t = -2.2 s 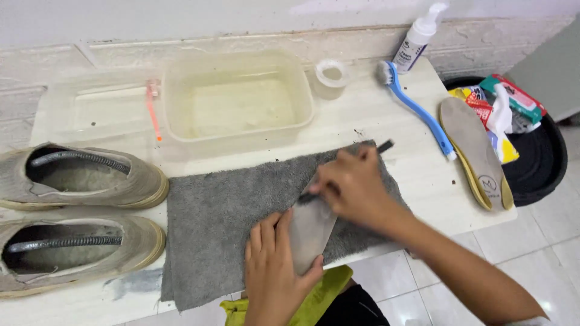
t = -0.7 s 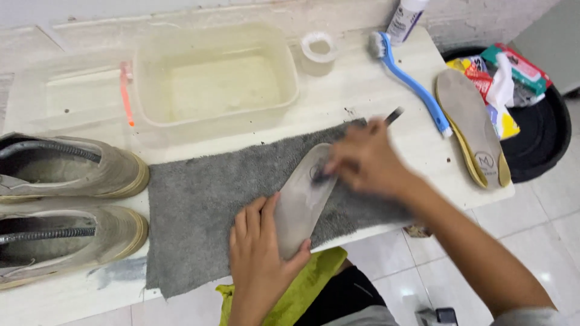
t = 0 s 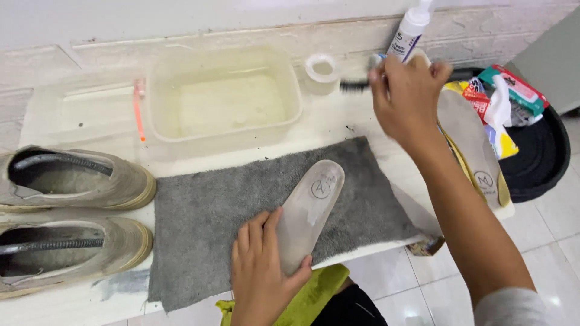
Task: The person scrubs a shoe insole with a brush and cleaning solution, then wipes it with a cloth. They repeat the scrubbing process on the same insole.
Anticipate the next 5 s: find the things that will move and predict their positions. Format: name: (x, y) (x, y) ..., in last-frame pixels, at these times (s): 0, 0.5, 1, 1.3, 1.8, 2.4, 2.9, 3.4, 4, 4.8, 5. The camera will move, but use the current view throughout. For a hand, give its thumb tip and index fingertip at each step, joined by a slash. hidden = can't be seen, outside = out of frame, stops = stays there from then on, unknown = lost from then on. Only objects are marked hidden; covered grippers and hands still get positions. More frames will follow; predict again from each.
black toothbrush: (390, 83) (364, 39) (375, 41) (382, 124) (378, 147) (388, 143) (387, 150) (380, 165) (368, 162) (341, 171) (375, 146)
right hand: (372, 79)/(377, 85) (337, 42)/(342, 50) (351, 40)/(350, 46) (349, 121)/(364, 137) (346, 147)/(358, 162) (351, 152)/(365, 172) (352, 156)/(370, 176) (356, 164)/(363, 182) (344, 165)/(346, 178) (321, 170)/(328, 180) (329, 152)/(348, 150)

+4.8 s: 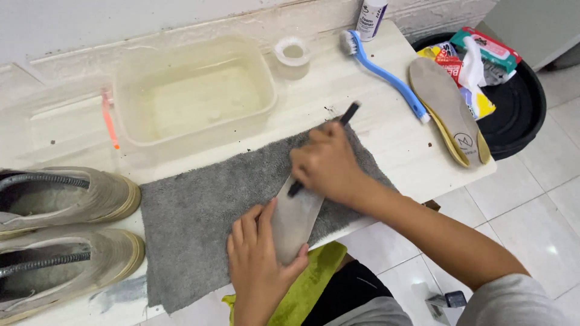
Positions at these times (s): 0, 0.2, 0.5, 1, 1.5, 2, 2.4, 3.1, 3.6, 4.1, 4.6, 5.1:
black toothbrush: (324, 149) (354, 119) (362, 127) (330, 147) (360, 115) (360, 116) (358, 150) (381, 194) (363, 168) (367, 170) stops
left hand: (305, 246)/(274, 203) (305, 246)/(275, 202) (305, 245)/(274, 202) (304, 246)/(268, 212) (305, 247)/(268, 213) (305, 245)/(270, 202) (305, 244)/(274, 197) (323, 208)/(286, 181) (321, 204)/(287, 180) stops
right hand: (304, 151)/(312, 159) (309, 132)/(329, 127) (325, 144)/(335, 136) (298, 166)/(311, 166) (331, 146)/(333, 149) (325, 145)/(341, 147) (322, 164)/(339, 169) (383, 194)/(351, 174) (359, 177)/(334, 157) (363, 180)/(336, 158) (361, 181)/(337, 155) (363, 185)/(338, 158)

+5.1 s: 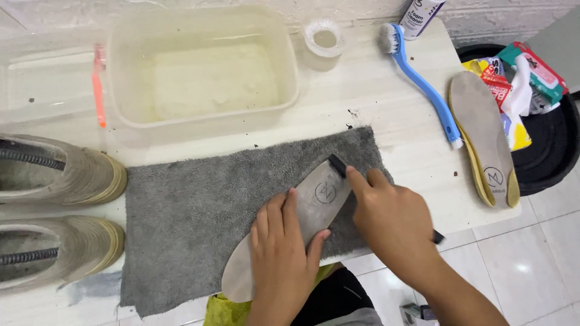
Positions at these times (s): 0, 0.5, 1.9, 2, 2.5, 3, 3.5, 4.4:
black toothbrush: (386, 199) (395, 195) (352, 157) (372, 135) (366, 173) (381, 160) (393, 155) (379, 147)
gray shoe insole with round logo: (289, 228) (289, 231) (288, 231) (288, 228) (288, 232) (286, 232) (288, 234) (287, 243)
left hand: (327, 229)/(293, 193) (327, 230)/(294, 194) (328, 230)/(291, 193) (327, 231)/(291, 193) (328, 231)/(292, 194) (327, 233)/(291, 195) (331, 236)/(282, 191) (327, 243)/(281, 210)
right hand: (375, 215)/(353, 178) (378, 204)/(357, 187) (332, 175)/(330, 186) (334, 164)/(344, 172) (344, 192)/(342, 206) (353, 181)/(346, 197) (346, 174)/(355, 186) (343, 176)/(331, 184)

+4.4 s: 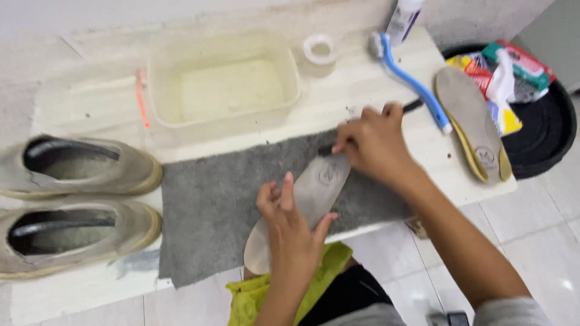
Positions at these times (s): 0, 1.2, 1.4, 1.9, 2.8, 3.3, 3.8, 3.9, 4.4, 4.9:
black toothbrush: (372, 127) (370, 167) (392, 142) (368, 158) (364, 156) (398, 138) (354, 150) (355, 159) (379, 143) (386, 153)
right hand: (344, 156)/(334, 163) (359, 179)/(348, 186) (350, 150)/(358, 155) (342, 174)/(347, 180) (343, 167)/(345, 180) (353, 153)/(360, 159) (326, 165)/(331, 169) (338, 174)/(335, 180) (349, 164)/(348, 171) (359, 169)/(355, 175)

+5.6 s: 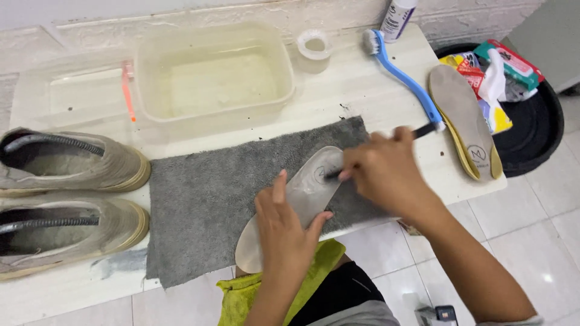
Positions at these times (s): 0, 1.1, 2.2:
black toothbrush: (381, 152) (385, 146) (407, 159)
right hand: (352, 167)/(348, 174) (353, 163)/(351, 171) (365, 163)/(369, 165)

